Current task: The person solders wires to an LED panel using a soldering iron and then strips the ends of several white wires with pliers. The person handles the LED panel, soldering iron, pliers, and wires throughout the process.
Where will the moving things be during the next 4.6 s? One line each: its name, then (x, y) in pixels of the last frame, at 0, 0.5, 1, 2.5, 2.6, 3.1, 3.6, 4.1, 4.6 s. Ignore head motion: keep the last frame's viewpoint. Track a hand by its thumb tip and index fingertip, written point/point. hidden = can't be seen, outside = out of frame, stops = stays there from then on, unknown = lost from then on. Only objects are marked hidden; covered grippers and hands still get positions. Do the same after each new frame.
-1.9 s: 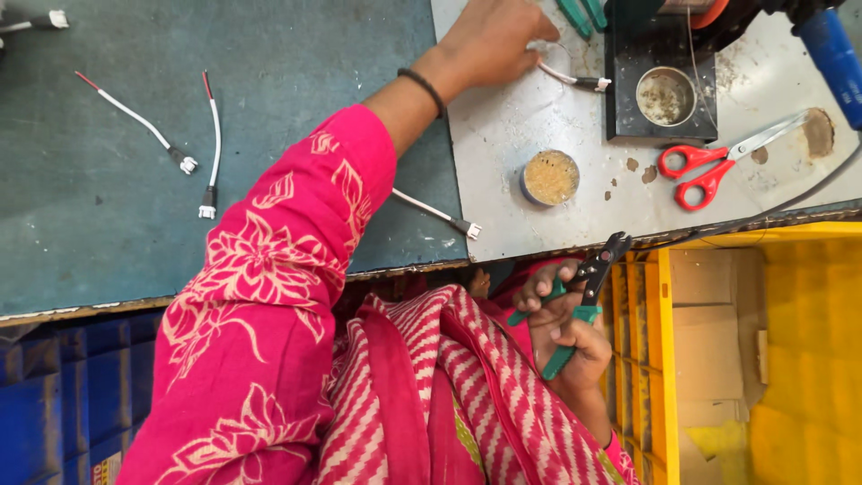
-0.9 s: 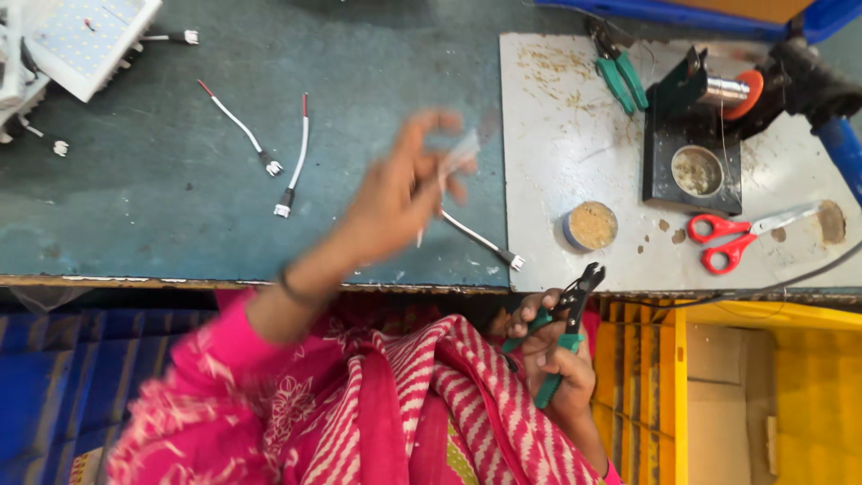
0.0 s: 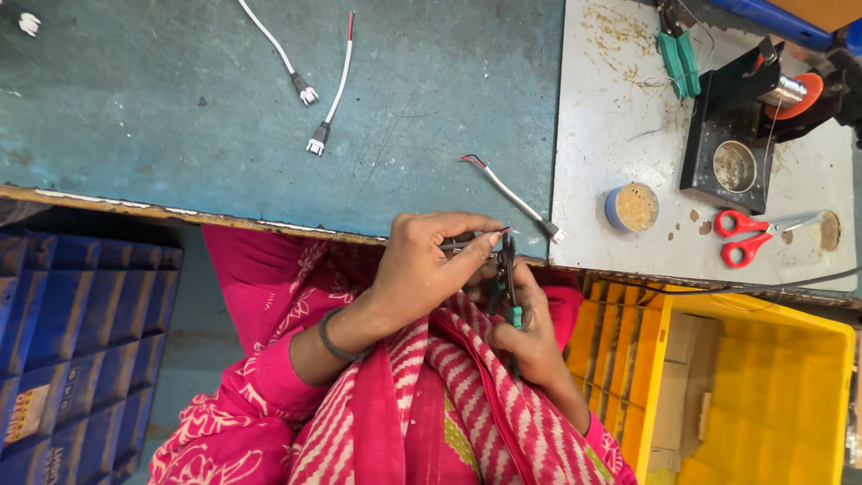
green-handled wire stripper pliers: (508, 290) (516, 293) (512, 278) (508, 293) (510, 296) (540, 292) (510, 303) (507, 289) (503, 296)
white wire with connector: (458, 242) (461, 247) (476, 244) (458, 230) (445, 238) (470, 257) (474, 260) (461, 254) (471, 255)
left hand: (491, 239)/(498, 222) (496, 236)/(495, 222) (516, 232)/(518, 220) (476, 215)/(490, 240) (470, 217)/(482, 255) (493, 259)/(501, 256) (495, 260)/(498, 257) (487, 258)/(475, 265) (499, 256)/(492, 262)
right hand: (499, 333)/(485, 269) (502, 329)/(493, 264) (509, 318)/(492, 252) (497, 310)/(494, 274) (498, 313)/(495, 275) (523, 310)/(519, 261) (497, 325)/(489, 269) (490, 310)/(488, 270) (485, 315)/(486, 267)

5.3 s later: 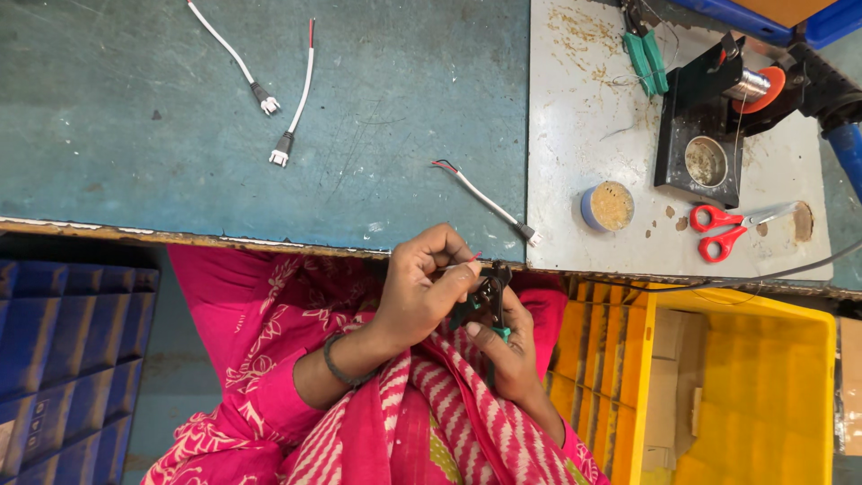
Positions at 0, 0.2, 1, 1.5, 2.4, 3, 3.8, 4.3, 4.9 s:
green-handled wire stripper pliers: (490, 304) (489, 305) (503, 308) (504, 308) (500, 312) (501, 312) (497, 316) (537, 348) (565, 289)
white wire with connector: (444, 268) (449, 267) (459, 269) (463, 269) (462, 273) (462, 269) (459, 271) (477, 310) (432, 251)
left hand: (473, 267)/(465, 272) (476, 265)/(469, 269) (492, 264)/(487, 257) (495, 268)/(485, 267) (496, 270)/(486, 267) (496, 266)/(491, 266) (488, 269)/(483, 271) (510, 314)/(507, 307) (459, 249)/(463, 255)
right hand: (473, 328)/(469, 282) (473, 328)/(470, 283) (482, 329)/(475, 276) (479, 331)/(475, 276) (475, 329)/(480, 269) (476, 331)/(480, 270) (486, 328)/(478, 287) (523, 361)/(529, 316) (550, 326)/(552, 275)

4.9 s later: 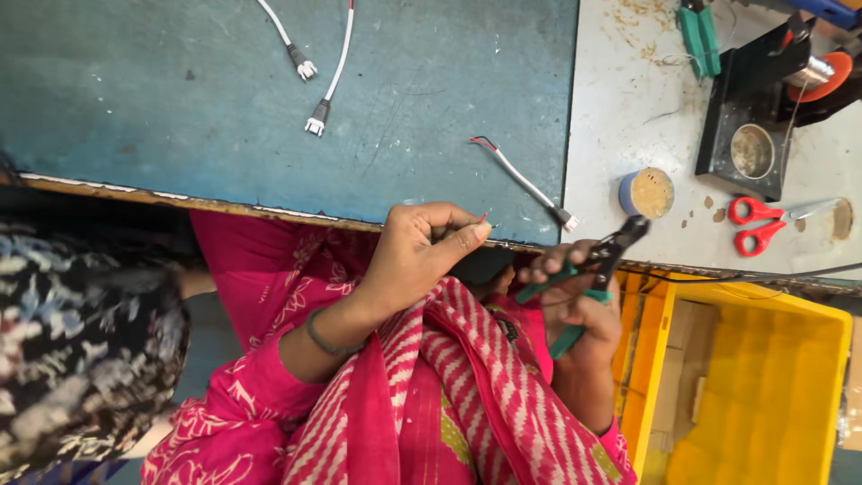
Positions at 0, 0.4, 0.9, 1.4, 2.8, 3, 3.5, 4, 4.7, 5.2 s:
green-handled wire stripper pliers: (587, 278) (526, 282) (501, 285) (496, 297) (523, 305) (743, 342) (650, 293) (659, 304) (587, 301) (583, 301)
white wire with connector: (451, 232) (450, 233) (454, 244) (457, 250) (479, 266) (399, 274) (476, 269) hidden hidden hidden
left hand: (480, 230)/(482, 237) (480, 232)/(487, 241) (482, 243)/(488, 257) (485, 252)/(487, 269) (515, 265)/(523, 271) (482, 254)/(487, 265) (510, 267)/(508, 277) unknown
right hand: (569, 315)/(575, 262) (520, 322)/(506, 266) (498, 321)/(477, 275) (494, 331)/(472, 286) (516, 339)/(505, 289) (736, 318)/(749, 297) (630, 327)/(647, 270) (632, 335)/(652, 275) (621, 306)/(579, 265) (613, 303)/(578, 263)

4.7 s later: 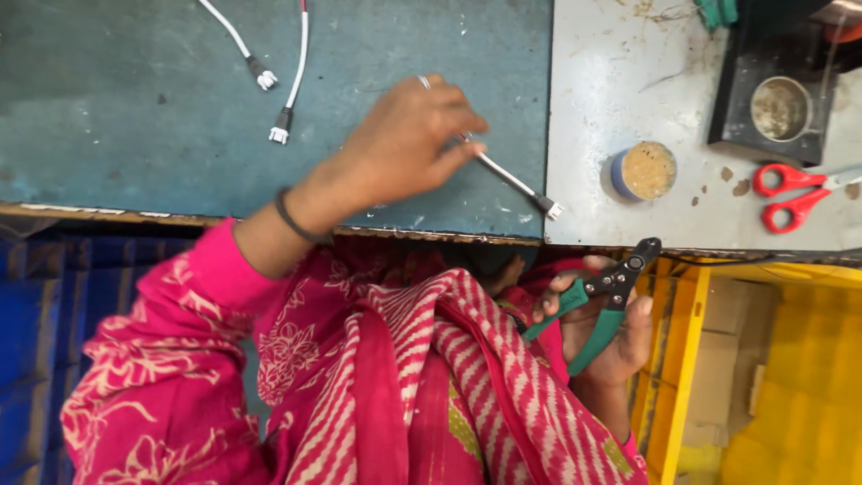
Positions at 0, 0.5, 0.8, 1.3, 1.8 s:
green-handled wire stripper pliers: (602, 298) (598, 297) (573, 290) (551, 275) (529, 282)
white wire with connector: (299, 74) (299, 74) (299, 74) (287, 24) (365, 147)
left hand: (480, 147)/(482, 127) (377, 112)/(368, 92) (322, 92)/(310, 72) (284, 1)/outside (390, 126)/(394, 114)
right hand: (640, 303)/(592, 258) (631, 299)/(593, 256) (595, 299)/(570, 260) (554, 285)/(546, 255) (521, 286)/(515, 255)

